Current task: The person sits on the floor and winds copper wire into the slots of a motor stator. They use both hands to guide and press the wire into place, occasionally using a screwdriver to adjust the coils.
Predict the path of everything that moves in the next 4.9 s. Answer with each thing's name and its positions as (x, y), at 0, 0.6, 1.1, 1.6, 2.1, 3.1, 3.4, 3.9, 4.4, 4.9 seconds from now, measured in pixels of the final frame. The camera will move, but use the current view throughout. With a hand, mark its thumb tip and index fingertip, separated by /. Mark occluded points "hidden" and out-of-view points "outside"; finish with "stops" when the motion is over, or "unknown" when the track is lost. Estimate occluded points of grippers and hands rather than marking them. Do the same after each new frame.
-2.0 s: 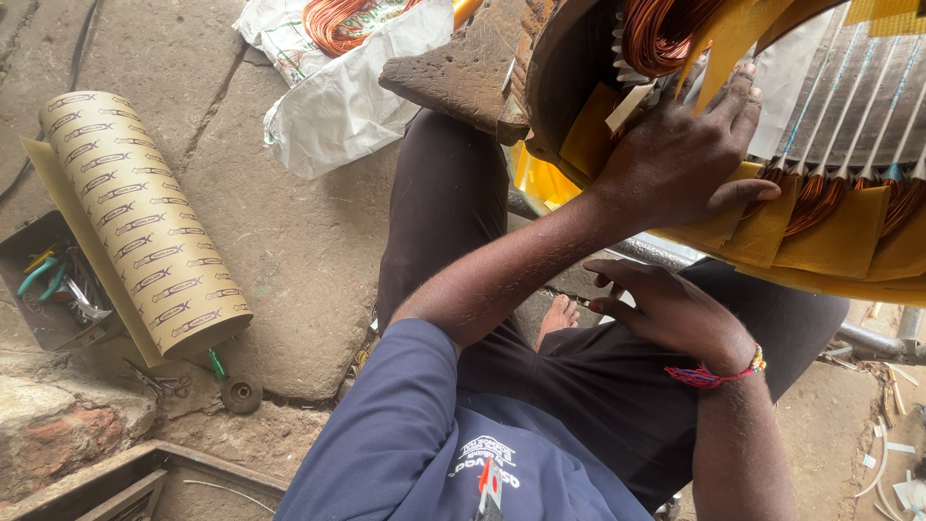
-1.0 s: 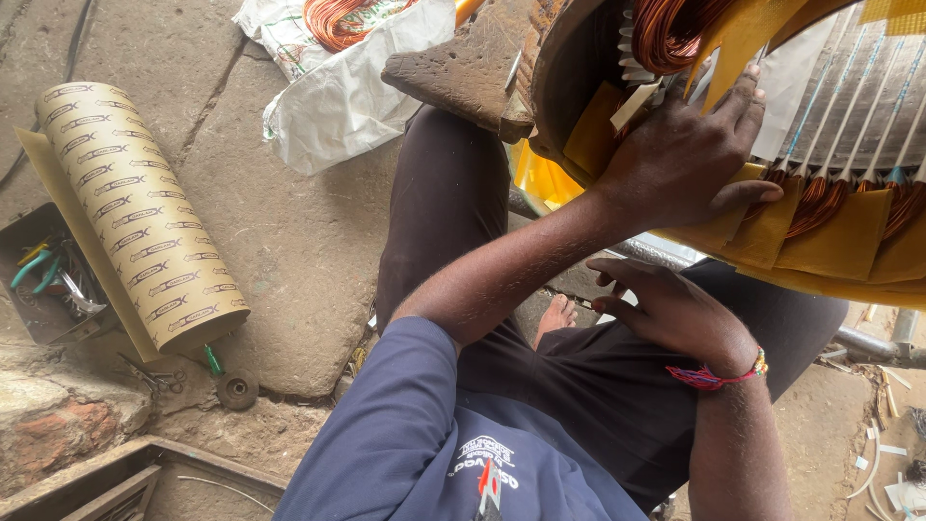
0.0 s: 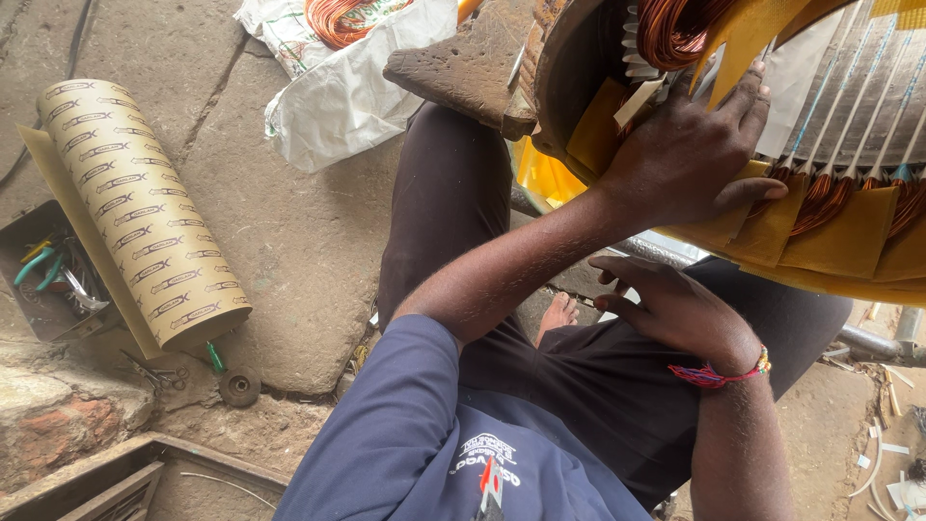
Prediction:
right hand: (598, 305)/(595, 262) (599, 305)/(595, 262) (599, 303)/(597, 263) (598, 303)/(596, 260) (599, 304)/(595, 260) (599, 307)/(597, 267) (599, 307)/(597, 267) (620, 320)/(592, 262) (615, 336)/(599, 256) (618, 324)/(597, 258)

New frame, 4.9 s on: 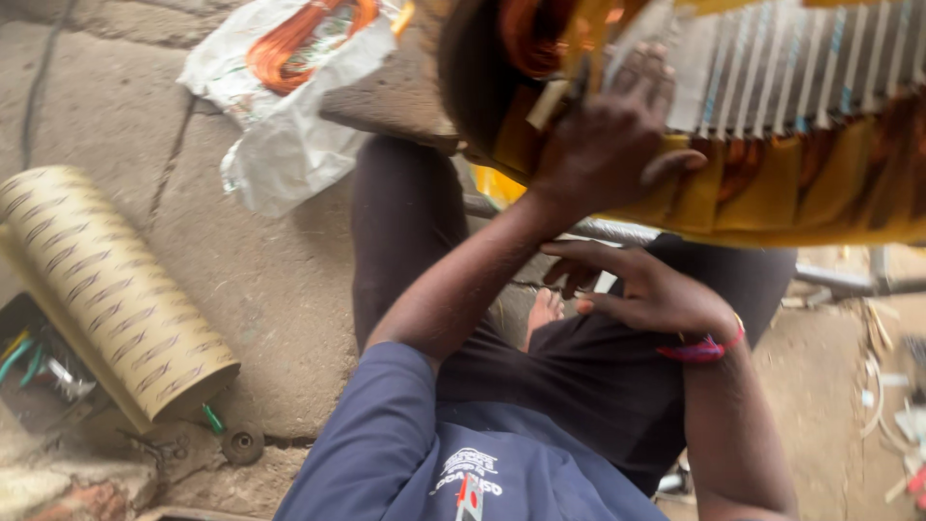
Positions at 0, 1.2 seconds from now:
left hand: (702, 163)/(661, 66) (665, 141)/(683, 80)
right hand: (577, 307)/(546, 248) (667, 83)/(704, 38)

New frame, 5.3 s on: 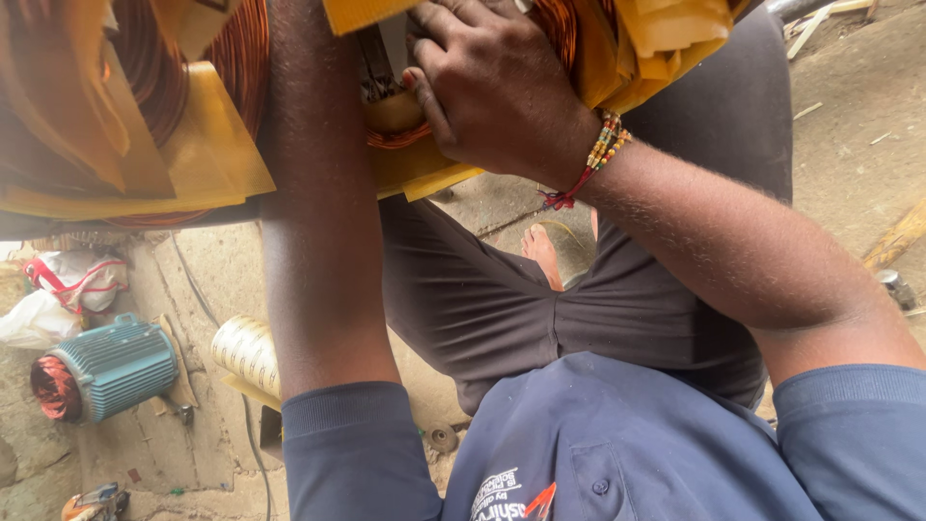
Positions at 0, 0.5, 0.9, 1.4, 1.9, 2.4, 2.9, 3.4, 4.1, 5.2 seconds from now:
copper wire coil: (401, 136) (406, 139) (421, 139) (417, 131) (417, 138) (417, 129) (394, 81) (386, 68) (371, 79) (378, 83)
right hand: (419, 77)/(432, 57) (427, 80)/(446, 62) (437, 85)/(462, 67) (442, 80)/(474, 60) (442, 87)/(466, 60) (438, 65)/(443, 56) (477, 63)/(455, 71) (448, 58)/(448, 40) (478, 25)/outside (445, 12)/(426, 11)

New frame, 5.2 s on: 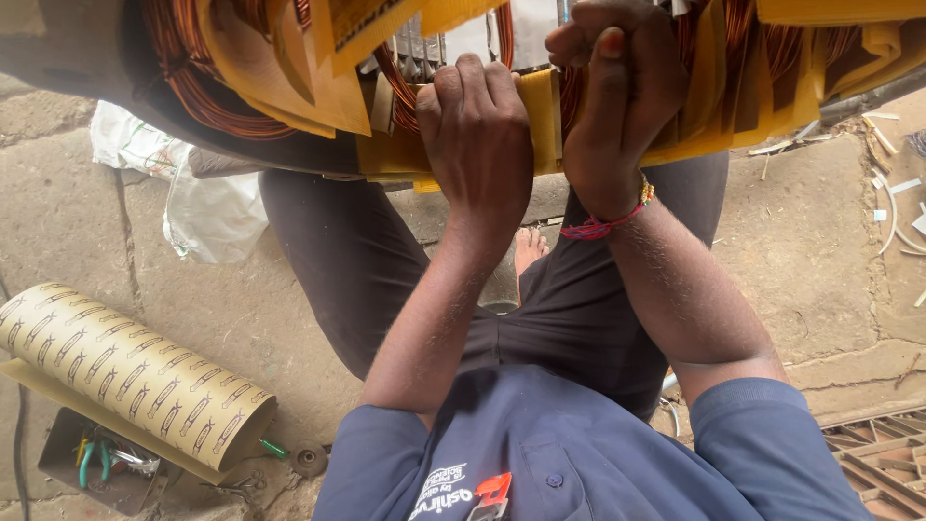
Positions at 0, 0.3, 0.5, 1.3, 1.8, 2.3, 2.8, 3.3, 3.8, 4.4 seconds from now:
copper wire coil: (449, 72) (450, 70) (450, 70) (449, 79) (449, 77) (451, 77) (447, 91) (454, 100) (453, 105) (457, 81)
left hand: (501, 79)/(490, 78) (502, 91)/(497, 89) (506, 85)/(492, 73) (494, 94)/(480, 77) (493, 93)/(479, 75) (491, 93)/(480, 78) (498, 107)/(492, 70) (439, 157)/(398, 122) (528, 111)/(516, 45) (496, 110)/(481, 94)
right hand: (616, 33)/(583, 24) (575, 36)/(566, 25) (545, 63)/(547, 24) (530, 64)/(528, 26) (533, 62)/(529, 22) (539, 69)/(512, 31) (539, 86)/(511, 72) (525, 88)/(510, 79) (511, 114)/(506, 98) (568, 61)/(551, 44)

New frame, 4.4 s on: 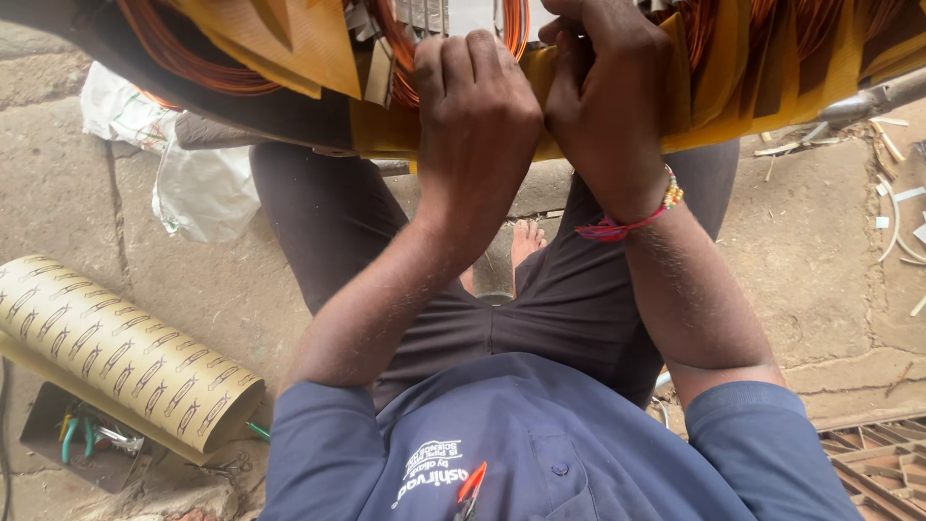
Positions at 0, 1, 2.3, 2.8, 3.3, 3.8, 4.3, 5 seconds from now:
left hand: (494, 83)/(479, 65) (509, 62)/(497, 50) (500, 71)/(488, 53) (505, 83)/(498, 69) (514, 69)/(508, 75) stops
right hand: (570, 35)/(553, 15) (549, 36)/outside (524, 52)/(515, 17) (526, 58)/(512, 35) (519, 64)/(512, 32) (526, 63)/(514, 34) (535, 61)/(517, 33) (528, 57)/(518, 30)

